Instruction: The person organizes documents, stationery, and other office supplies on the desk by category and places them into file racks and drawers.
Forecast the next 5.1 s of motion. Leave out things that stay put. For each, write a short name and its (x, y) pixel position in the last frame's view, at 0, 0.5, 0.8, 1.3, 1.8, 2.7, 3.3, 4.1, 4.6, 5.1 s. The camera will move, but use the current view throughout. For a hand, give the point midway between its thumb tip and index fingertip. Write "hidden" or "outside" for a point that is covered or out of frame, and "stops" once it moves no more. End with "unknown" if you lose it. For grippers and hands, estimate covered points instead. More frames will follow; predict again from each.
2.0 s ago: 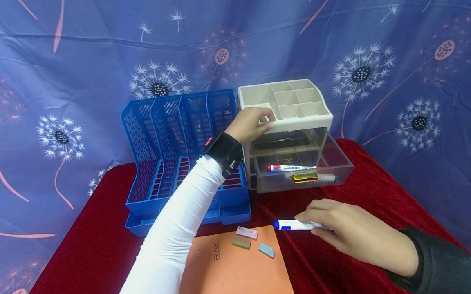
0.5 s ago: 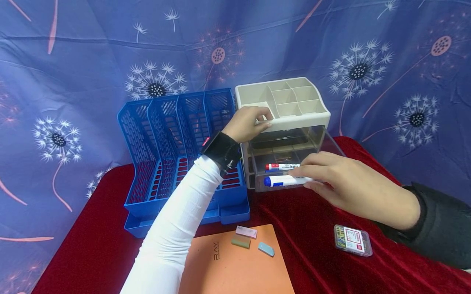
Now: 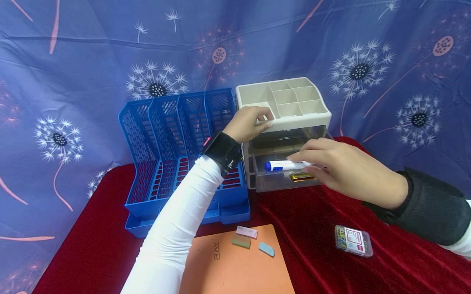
white marker with blue cap: (293, 165) (290, 155) (290, 148) (290, 148) (289, 155) (283, 159) (286, 162) (288, 165) (289, 166) (291, 168)
right hand: (304, 168) (299, 159) (298, 154) (298, 153) (298, 157) (294, 160) (295, 163) (297, 167) stops

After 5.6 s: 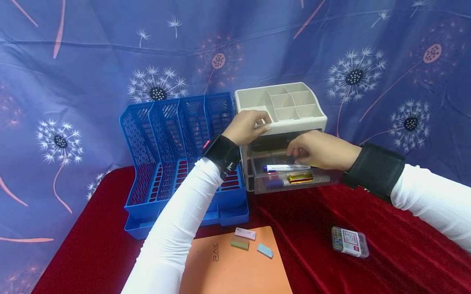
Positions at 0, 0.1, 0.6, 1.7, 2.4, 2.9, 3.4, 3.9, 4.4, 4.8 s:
clear drawer with gold handle: (294, 166) (294, 166) (294, 166) (293, 163) (292, 161) (290, 159) (288, 154) (285, 151) (283, 144) (282, 142)
right hand: (298, 160) (300, 157) (305, 166) (299, 185) (298, 176) (293, 167) (290, 159) (288, 154) (286, 146) (285, 143)

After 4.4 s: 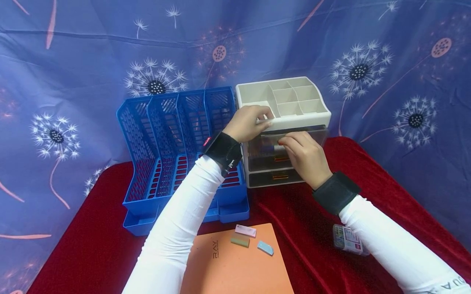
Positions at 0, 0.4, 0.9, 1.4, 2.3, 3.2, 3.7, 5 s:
clear drawer with gold handle: (280, 160) (280, 160) (280, 160) (280, 160) (280, 160) (282, 159) (282, 159) (285, 168)
right hand: (289, 143) (288, 140) (287, 139) (287, 139) (288, 139) (286, 162) (285, 161) (290, 175)

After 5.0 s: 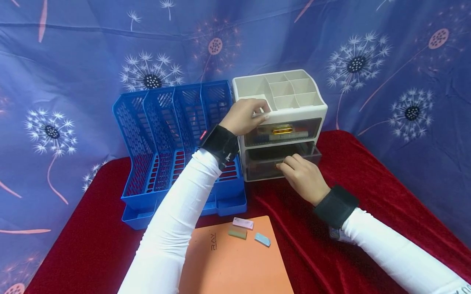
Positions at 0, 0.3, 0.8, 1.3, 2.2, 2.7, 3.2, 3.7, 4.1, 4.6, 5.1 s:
clear drawer with gold handle: (282, 163) (283, 165) (285, 169) (288, 172) stops
small clear box of paper clips: (337, 234) (337, 234) (337, 234) (337, 234) (337, 234) (337, 234) (337, 234) (337, 234) (337, 234) (339, 225) (341, 226)
right hand: (286, 169) (288, 174) (289, 182) (293, 192) (294, 195) (292, 195) (298, 195) (331, 192) (336, 214) (343, 231) (345, 232)

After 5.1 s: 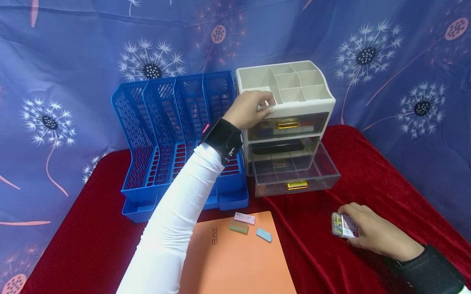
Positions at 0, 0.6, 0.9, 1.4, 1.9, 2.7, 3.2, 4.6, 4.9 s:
small clear box of paper clips: (346, 225) (345, 222) (338, 221) (322, 213) (304, 176) (296, 167) (292, 168) stops
right hand: (349, 230) (348, 225) (343, 224) (325, 213) (311, 174) (299, 166) stops

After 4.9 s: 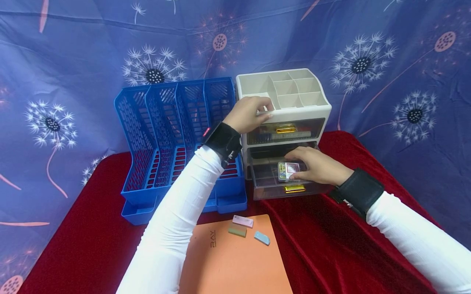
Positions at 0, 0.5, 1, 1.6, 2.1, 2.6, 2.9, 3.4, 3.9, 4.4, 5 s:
clear drawer with gold handle: (290, 176) (290, 176) (290, 176) (291, 175) (290, 173) (286, 169) (285, 165) (283, 160) (281, 156) (280, 154) (280, 152)
right hand: (295, 169) (297, 181) (300, 201) (301, 195) (301, 190) (296, 183) (294, 175) (290, 163) (289, 158) (288, 155) (288, 152)

